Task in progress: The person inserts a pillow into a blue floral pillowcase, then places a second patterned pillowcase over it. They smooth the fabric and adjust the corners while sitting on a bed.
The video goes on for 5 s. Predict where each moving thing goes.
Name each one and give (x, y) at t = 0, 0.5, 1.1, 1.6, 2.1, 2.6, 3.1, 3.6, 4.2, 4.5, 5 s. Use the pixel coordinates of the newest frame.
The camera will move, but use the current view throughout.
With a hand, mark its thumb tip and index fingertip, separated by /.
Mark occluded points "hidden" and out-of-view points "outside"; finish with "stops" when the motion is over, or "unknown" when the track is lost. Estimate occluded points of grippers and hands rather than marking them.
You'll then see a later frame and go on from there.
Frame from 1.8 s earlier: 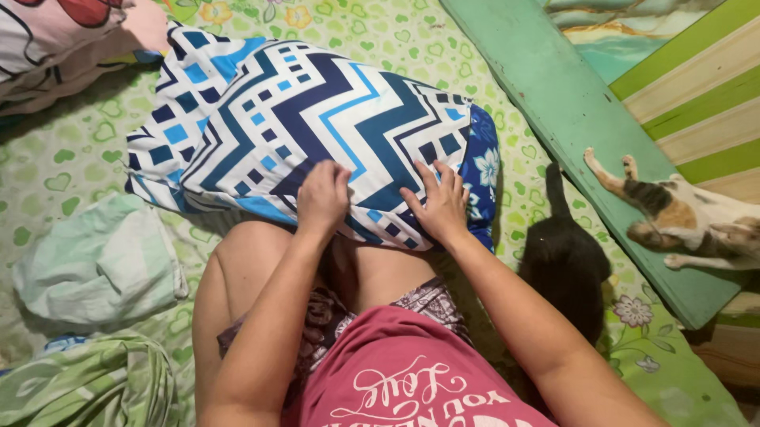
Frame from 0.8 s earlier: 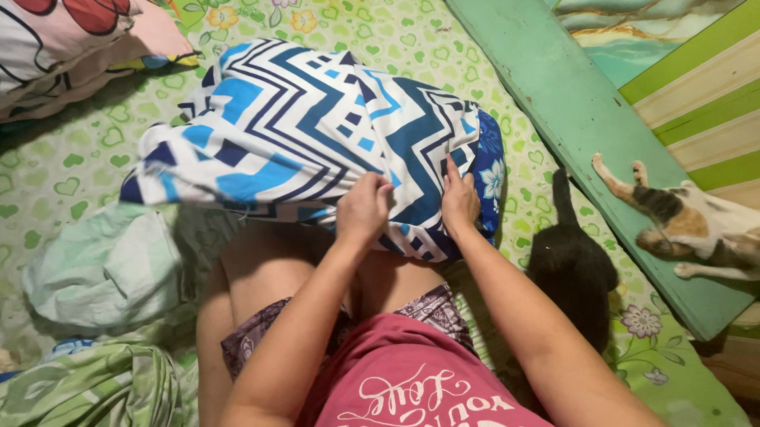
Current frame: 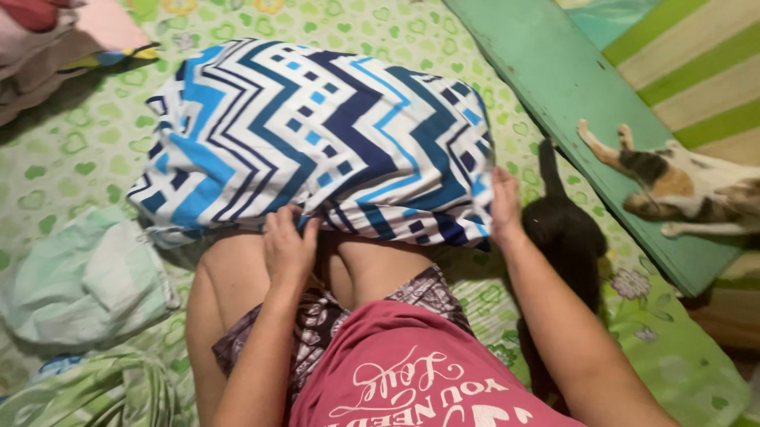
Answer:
pillow in blue zigzag pillowcase: (321, 145) (328, 147) (330, 142) (326, 149) (321, 41) outside (260, 124) (283, 130) (278, 134) (273, 153) (280, 139)
left hand: (316, 219)/(297, 212) (320, 220)/(308, 220) (316, 121)/(296, 108) (310, 44)/(305, 53) outside outside (310, 191)/(308, 189) (355, 141)/(349, 138) (316, 110)/(301, 94) (270, 91)/(263, 93) (329, 66)/(323, 66)
right hand: (498, 170)/(490, 169) (494, 209)/(502, 206) (448, 76)/(461, 76) (462, 64)/(463, 70) outside outside (432, 173)/(427, 164) (474, 118)/(481, 125) (431, 70)/(444, 72) (414, 72)/(425, 75) (446, 96)/(450, 96)

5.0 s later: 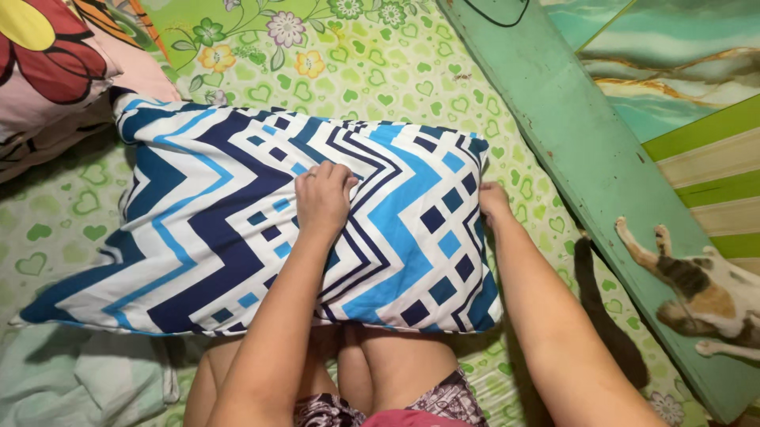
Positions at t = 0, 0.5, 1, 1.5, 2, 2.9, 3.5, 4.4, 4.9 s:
pillow in blue zigzag pillowcase: (297, 225) (299, 228) (310, 223) (299, 222) (304, 221) (267, 239) (270, 241) (285, 253) (296, 268)
left hand: (359, 177)/(352, 178) (361, 178)/(348, 161) (348, 168)/(333, 151) (304, 116)/(298, 118) (321, 172)/(312, 156) (192, 311)/(156, 305) (209, 311)/(203, 311) (346, 314)/(349, 309) (144, 307)/(120, 287)
right hand: (483, 180)/(488, 177) (465, 132)/(478, 136) (505, 161)/(514, 172) (472, 171)/(464, 172) (472, 176)/(476, 186) (430, 354)/(480, 312) (465, 333)/(478, 336) (319, 272)/(302, 262) (357, 324)/(354, 319)

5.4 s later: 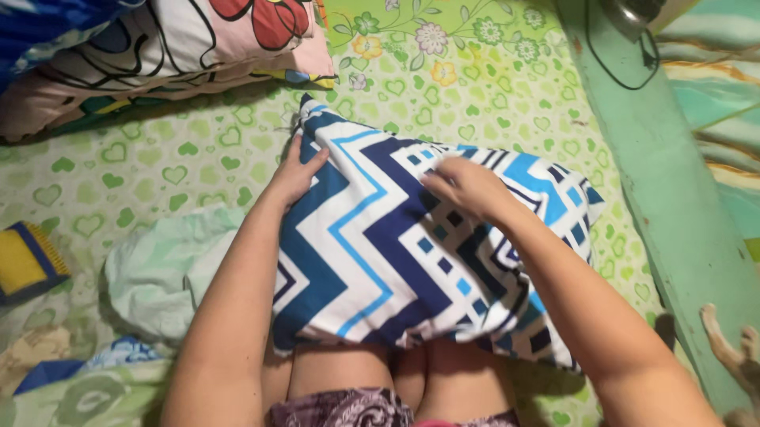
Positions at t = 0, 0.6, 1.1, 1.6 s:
pillow in blue zigzag pillowcase: (427, 243) (425, 218) (410, 213) (411, 236)
left hand: (326, 153)/(298, 137) (326, 119)/(313, 126) (334, 115)/(327, 126) (349, 127)/(340, 136)
right hand: (427, 183)/(439, 188) (402, 130)/(409, 138) (414, 147)/(423, 153) (481, 183)/(488, 191)

